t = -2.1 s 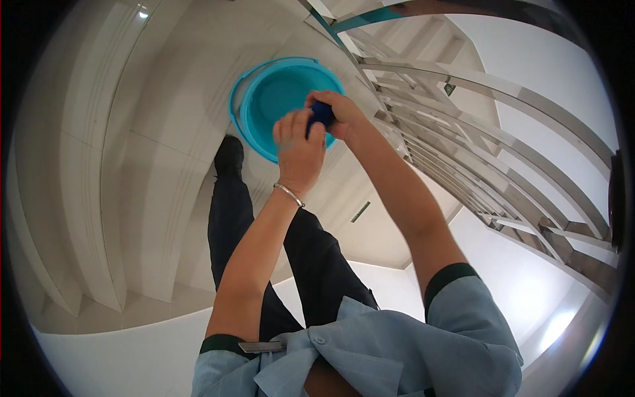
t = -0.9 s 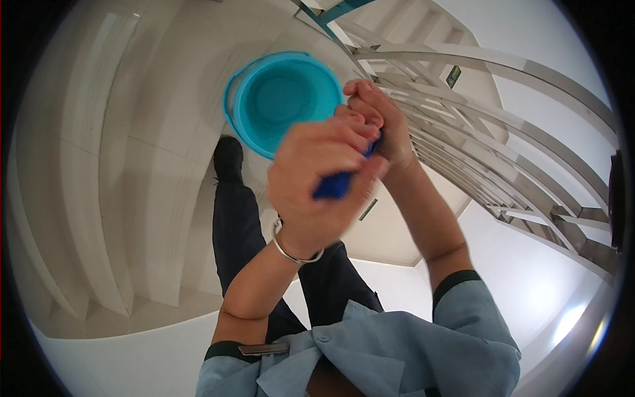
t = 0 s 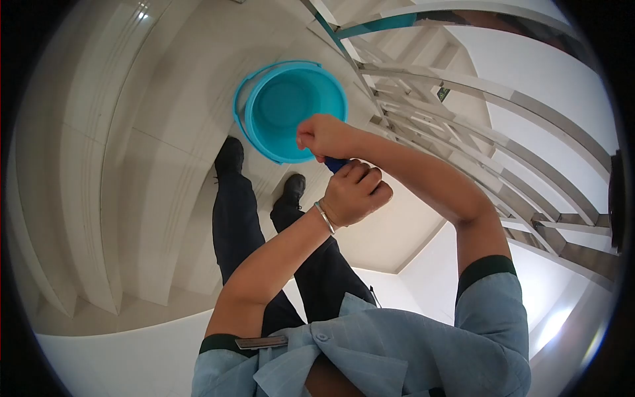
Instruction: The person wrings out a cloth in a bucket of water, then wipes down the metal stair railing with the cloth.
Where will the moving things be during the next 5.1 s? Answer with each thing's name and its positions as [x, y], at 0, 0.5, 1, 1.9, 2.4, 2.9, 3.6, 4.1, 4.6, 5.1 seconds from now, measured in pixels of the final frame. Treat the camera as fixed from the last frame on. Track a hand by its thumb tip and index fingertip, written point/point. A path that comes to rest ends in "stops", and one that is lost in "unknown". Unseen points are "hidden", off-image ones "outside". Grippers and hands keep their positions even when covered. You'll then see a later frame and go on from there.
blue cleaning cloth: [335, 163] [333, 161] [324, 131] [376, 210] [435, 275] [496, 305] hidden hidden hidden [507, 283]
left hand: [376, 188]/[377, 191] [373, 182]/[374, 185] [356, 165]/[359, 160] [389, 197]/[379, 203] [463, 251]/[445, 247] [503, 309]/[502, 294] [526, 276]/[524, 254] [500, 290]/[503, 275] [474, 299]/[479, 293] [525, 267]/[529, 266]
right hand: [301, 143]/[305, 150] [301, 136]/[307, 143] [310, 117]/[309, 121] [395, 170]/[390, 199] [466, 262]/[454, 243] [507, 296]/[517, 274] [488, 299]/[484, 284] [477, 293]/[475, 283] [467, 295]/[466, 290] [498, 293]/[502, 280]

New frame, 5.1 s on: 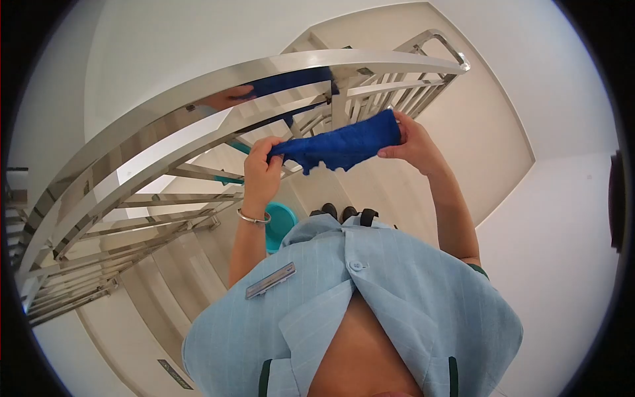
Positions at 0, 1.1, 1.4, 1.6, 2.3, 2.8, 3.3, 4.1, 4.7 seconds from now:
blue cleaning cloth: [337, 144] [304, 59] [316, 61] [314, 64] [283, 56] [202, 90] [254, 66] [370, 51] [395, 56]
left hand: [278, 153]/[280, 142] [289, 49]/[282, 15] [280, 70]/[274, 43] [283, 64]/[278, 41] [248, 46]/[246, 40] [161, 96]/[160, 93] [229, 67]/[224, 57] [350, 46]/[348, 41] [382, 53]/[380, 47]
right hand: [380, 141]/[381, 119] [292, 66]/[289, 20] [298, 75]/[282, 37] [299, 72]/[284, 36] [255, 64]/[250, 38] [175, 100]/[170, 85] [238, 71]/[235, 57] [354, 52]/[354, 40] [383, 63]/[381, 45]

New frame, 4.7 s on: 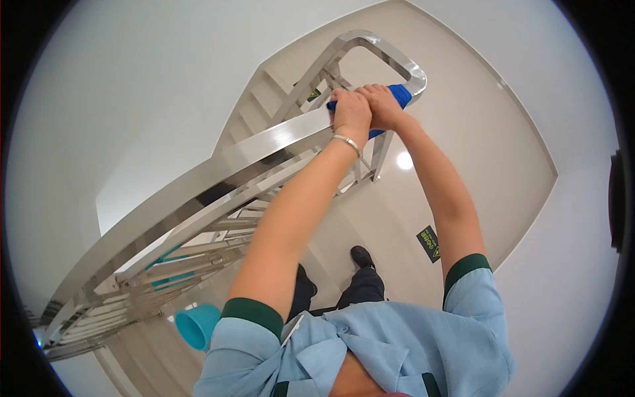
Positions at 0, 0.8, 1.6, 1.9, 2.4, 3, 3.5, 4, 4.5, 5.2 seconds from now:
blue cleaning cloth: [375, 108] [125, 266] [347, 120] [381, 102] [269, 168] [144, 252] [303, 151] [298, 163] [264, 288] [209, 293]
left hand: [354, 110]/[350, 100] [97, 276]/[76, 263] [322, 118]/[317, 108] [366, 104]/[361, 94] [230, 171]/[226, 159] [109, 275]/[91, 263] [269, 147]/[266, 141] [260, 180]/[264, 170] [233, 294]/[233, 285] [163, 307]/[169, 295]
right hand: [361, 121]/[352, 94] [105, 278]/[93, 264] [334, 133]/[320, 107] [371, 118]/[361, 93] [252, 180]/[232, 155] [121, 274]/[109, 260] [287, 159]/[269, 133] [332, 132]/[312, 123] [266, 253]/[261, 247] [211, 252]/[206, 258]

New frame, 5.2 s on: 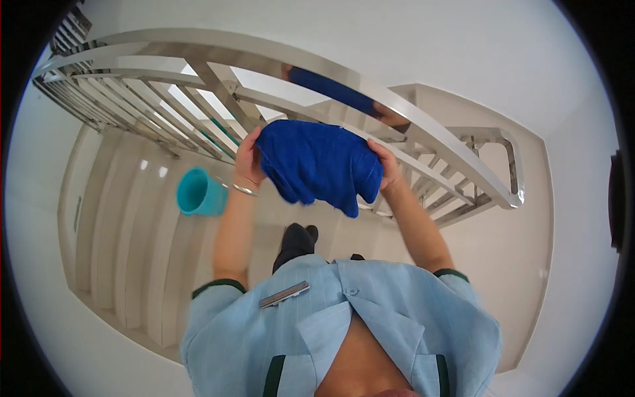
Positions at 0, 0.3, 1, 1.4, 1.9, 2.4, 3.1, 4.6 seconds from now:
blue cleaning cloth: [319, 164] [308, 146] [272, 111] [281, 99] [297, 88] [415, 149] [361, 110] [392, 128]
left hand: [263, 132]/[280, 131] [266, 143]/[283, 128] [243, 91]/[260, 73] [240, 59]/[255, 52] [270, 38]/[277, 37] [403, 109]/[401, 110] [339, 71]/[342, 70] [370, 91]/[368, 89]
right hand: [366, 144]/[349, 143] [351, 156]/[344, 131] [323, 118]/[312, 104] [300, 106]/[295, 90] [334, 88]/[320, 78] [442, 151]/[428, 136] [399, 111]/[389, 102] [429, 123]/[423, 117]

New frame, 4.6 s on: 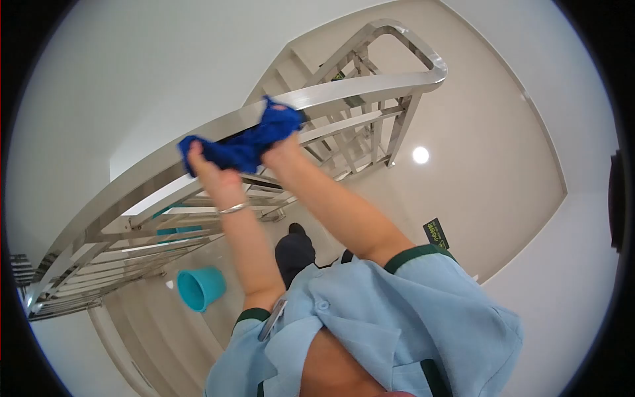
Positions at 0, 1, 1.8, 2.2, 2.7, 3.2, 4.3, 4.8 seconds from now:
blue cleaning cloth: [243, 145] [353, 110] [183, 203] [159, 218] [161, 220] [181, 204] [245, 166] [304, 149]
left hand: [194, 141]/[198, 137] [323, 99]/[313, 104] [139, 222]/[146, 196] [144, 244]/[132, 236] [151, 239]/[134, 236] [160, 219]/[149, 202] [213, 195]/[202, 179] [296, 152]/[291, 148]
right hand: [270, 104]/[260, 105] [371, 85]/[366, 82] [223, 159]/[213, 156] [174, 171]/[172, 171] [161, 220]/[161, 203] [162, 214]/[162, 209] [212, 197]/[210, 184] [299, 154]/[299, 145]

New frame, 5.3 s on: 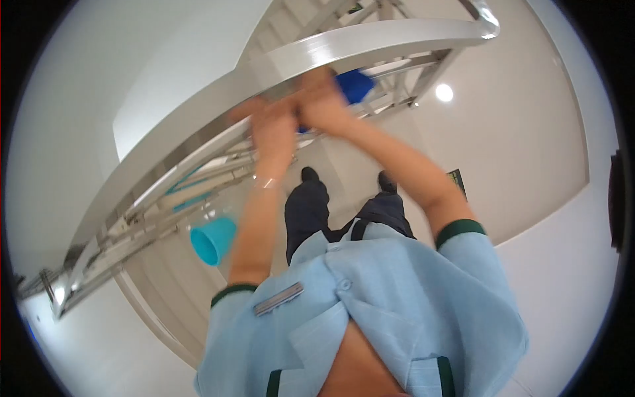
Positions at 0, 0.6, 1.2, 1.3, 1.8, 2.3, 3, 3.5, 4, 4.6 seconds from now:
blue cleaning cloth: [335, 94] [408, 75] [251, 134] [216, 160] [160, 206] [195, 182] [182, 187] [264, 169] [186, 188] [264, 168]
left hand: [293, 117]/[289, 100] [395, 73]/[393, 67] [239, 139]/[232, 124] [212, 158]/[203, 145] [159, 207]/[142, 205] [204, 193]/[189, 194] [194, 208]/[195, 198] [223, 184]/[220, 182] stops
right hand: [298, 118]/[302, 102] [395, 78]/[397, 60] [250, 134]/[241, 116] [220, 152]/[210, 136] [154, 203]/[140, 197] [203, 187]/[187, 175] [171, 188]/[169, 181] [260, 164]/[260, 160] [141, 205]/[139, 193] [262, 165]/[263, 161]

